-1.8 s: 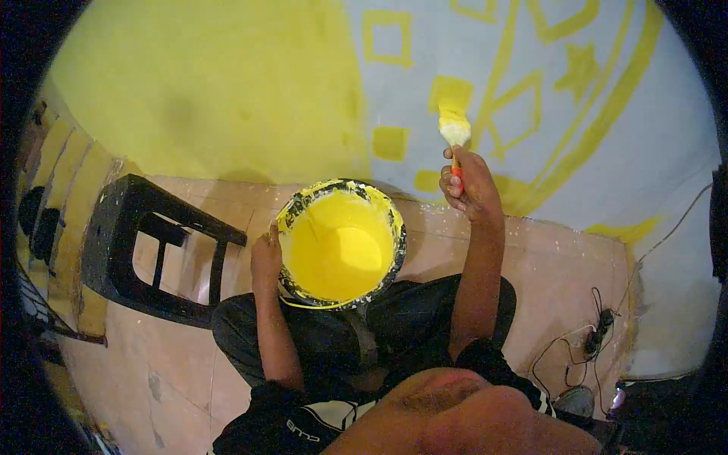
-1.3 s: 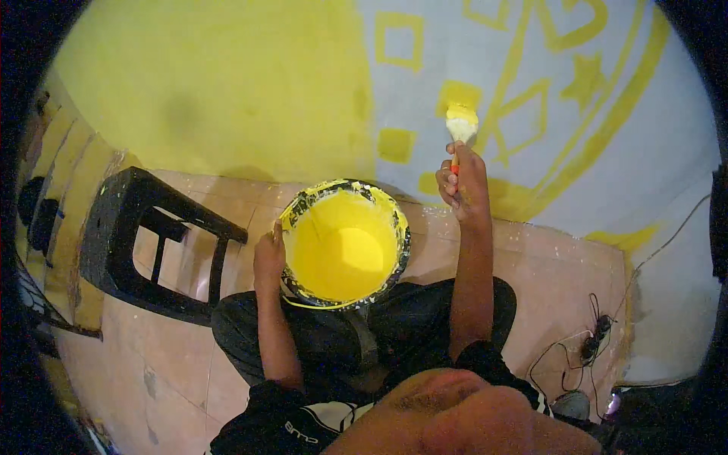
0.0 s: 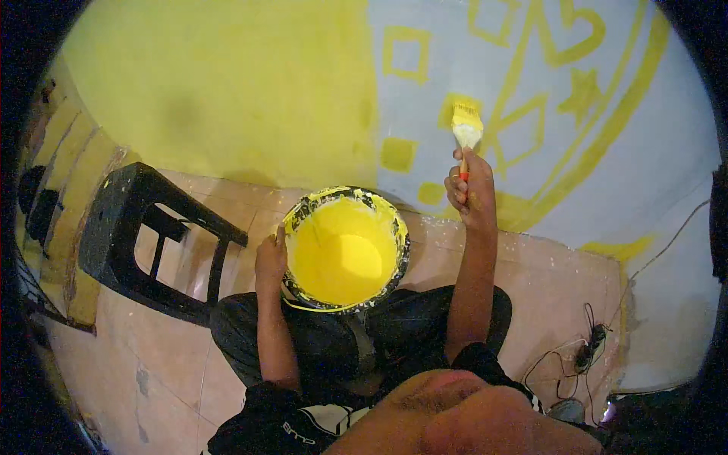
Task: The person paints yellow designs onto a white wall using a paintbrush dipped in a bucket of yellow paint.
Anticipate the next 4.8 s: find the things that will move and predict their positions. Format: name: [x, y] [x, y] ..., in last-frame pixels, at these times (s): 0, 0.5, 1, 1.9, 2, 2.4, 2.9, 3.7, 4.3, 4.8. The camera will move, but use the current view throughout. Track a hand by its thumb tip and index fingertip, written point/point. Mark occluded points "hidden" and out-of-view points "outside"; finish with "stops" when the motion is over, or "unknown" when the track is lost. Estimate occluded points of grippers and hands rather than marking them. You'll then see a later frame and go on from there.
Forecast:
paintbrush with orange-tipped handle: [468, 140] [468, 141] [452, 148] [432, 165] [438, 166] [462, 157] [473, 153] [473, 156] [473, 158] [464, 154]
right hand: [470, 148]/[460, 157] [470, 150]/[459, 163] [447, 157]/[439, 166] [437, 181]/[430, 192] [437, 182]/[434, 190] [466, 175]/[469, 183] [478, 171]/[481, 174] [477, 173]/[481, 177] [478, 177]/[482, 178] [471, 174]/[473, 176]

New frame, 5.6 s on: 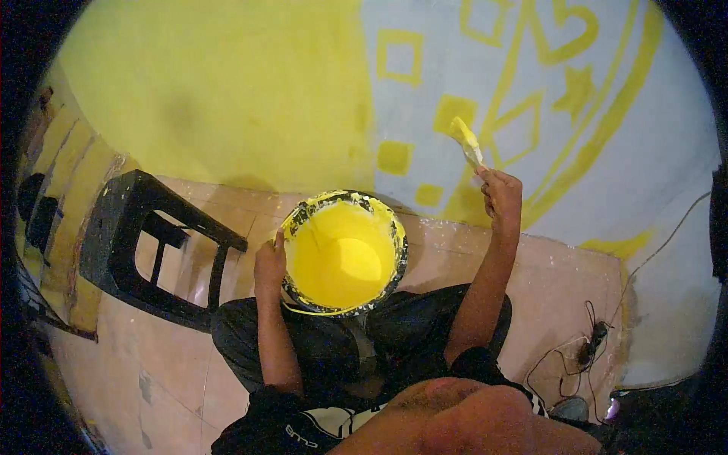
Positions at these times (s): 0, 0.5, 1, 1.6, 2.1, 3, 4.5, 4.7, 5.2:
paintbrush with orange-tipped handle: [474, 158] [497, 163] [395, 193] [349, 237] [353, 248] [350, 244] [363, 201] [369, 202] [380, 197]
left hand: [282, 233]/[276, 250] [283, 235]/[277, 250] [282, 234]/[277, 251] [288, 233]/[281, 258] [287, 234]/[280, 258] [287, 231]/[280, 260] [280, 223]/[282, 244] [280, 229]/[277, 233] [288, 257]/[277, 238]
right hand: [481, 169]/[480, 179] [502, 171]/[495, 180] [415, 200]/[409, 209] [360, 234]/[371, 233] [356, 239]/[364, 236] [353, 234]/[362, 232] [379, 182]/[381, 193] [390, 175]/[387, 189] [406, 171]/[399, 185]

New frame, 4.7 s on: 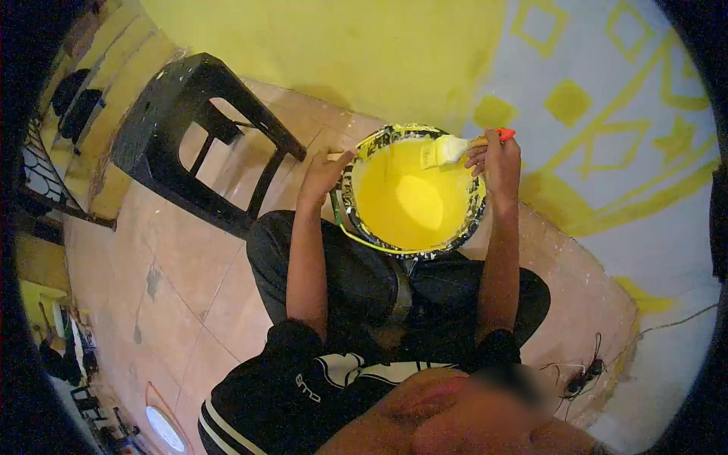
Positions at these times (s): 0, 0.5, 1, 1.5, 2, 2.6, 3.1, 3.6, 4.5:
paintbrush with orange-tipped handle: [460, 147] [472, 145] [491, 135] [451, 169] [452, 166] [438, 204] [448, 153] [493, 122] [557, 50]
left hand: [351, 150]/[344, 154] [350, 182]/[341, 159] [349, 176]/[344, 154] [351, 167]/[347, 154] [353, 153]/[349, 155] [350, 150]/[348, 157] [350, 151]/[347, 154] [355, 146]/[351, 154] [359, 143]/[347, 152]
right hand: [489, 127]/[480, 140] [505, 129]/[493, 140] [531, 133]/[513, 134] [471, 147]/[465, 154] [449, 162]/[455, 161] [433, 200]/[436, 201] [481, 135]/[462, 145] [522, 129]/[510, 127] [561, 64]/[567, 66]

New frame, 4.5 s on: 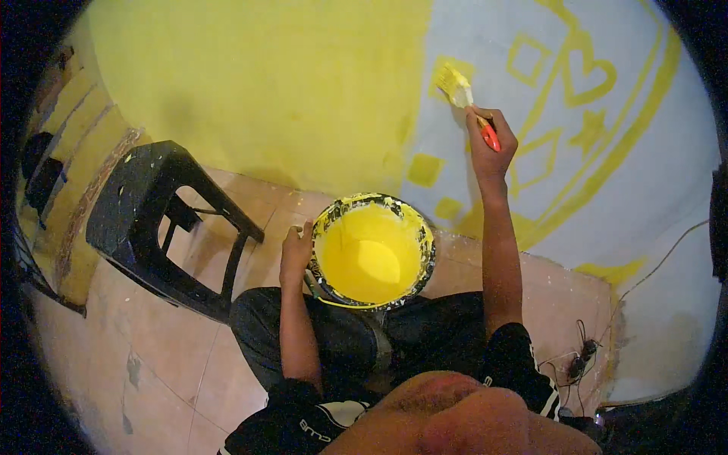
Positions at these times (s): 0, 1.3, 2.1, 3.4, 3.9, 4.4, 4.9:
paintbrush with orange-tipped handle: [466, 102] [461, 92] [476, 96] [470, 113] [473, 121] [483, 119] [456, 185]
right hand: [472, 113]/[477, 113] [468, 103]/[472, 102] [481, 107]/[485, 107] [474, 126]/[477, 124] [480, 136]/[484, 132] [484, 136]/[486, 131] [475, 177]/[476, 179]

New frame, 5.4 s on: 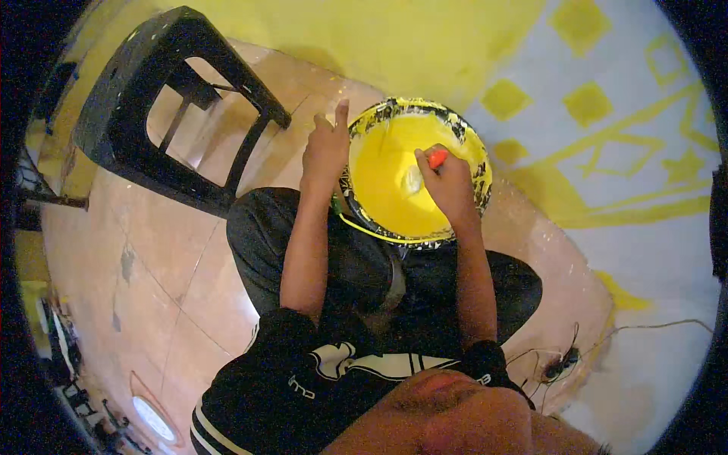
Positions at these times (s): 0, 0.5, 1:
left hand: [345, 108]/[319, 122] [361, 143]/[334, 125] [349, 167]/[334, 133]
right hand: [420, 156]/[429, 165] [415, 171]/[421, 172] [424, 169]/[427, 169]

